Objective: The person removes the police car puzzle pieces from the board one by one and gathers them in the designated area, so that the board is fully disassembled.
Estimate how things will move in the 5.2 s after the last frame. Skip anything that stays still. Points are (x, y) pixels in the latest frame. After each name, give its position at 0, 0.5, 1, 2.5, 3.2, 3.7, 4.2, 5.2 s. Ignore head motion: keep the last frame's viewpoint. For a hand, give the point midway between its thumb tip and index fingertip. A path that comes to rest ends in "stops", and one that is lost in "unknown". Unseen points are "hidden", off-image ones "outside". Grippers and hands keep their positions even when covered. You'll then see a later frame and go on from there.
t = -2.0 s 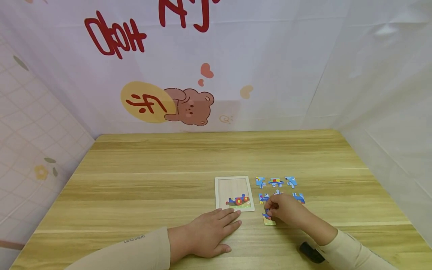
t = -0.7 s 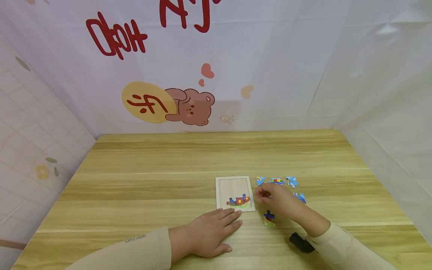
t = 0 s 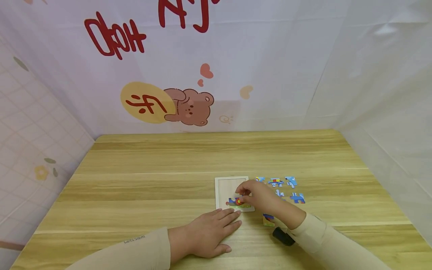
puzzle piece with red wheel: (234, 202) (234, 203) (233, 203) (244, 196) (266, 201) (278, 207) (285, 214) (287, 220)
right hand: (239, 199) (234, 201) (232, 203) (244, 193) (266, 200) (278, 205) (284, 213) (285, 220)

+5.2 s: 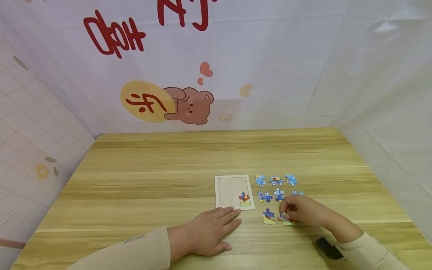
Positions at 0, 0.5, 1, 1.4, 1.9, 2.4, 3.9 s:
right hand: (285, 218) (286, 218) (286, 217) (275, 205) (257, 198) (248, 197) (245, 197)

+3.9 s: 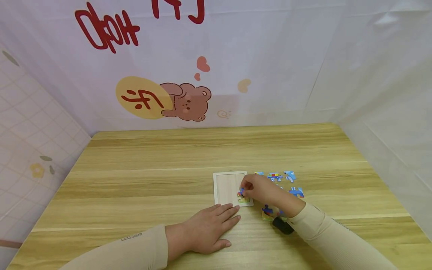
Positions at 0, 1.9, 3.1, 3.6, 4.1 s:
red, blue and green corner puzzle piece: (243, 196) (293, 205) (306, 213) (305, 212) hidden
right hand: (244, 194) (295, 201) (306, 209) (305, 209) unknown

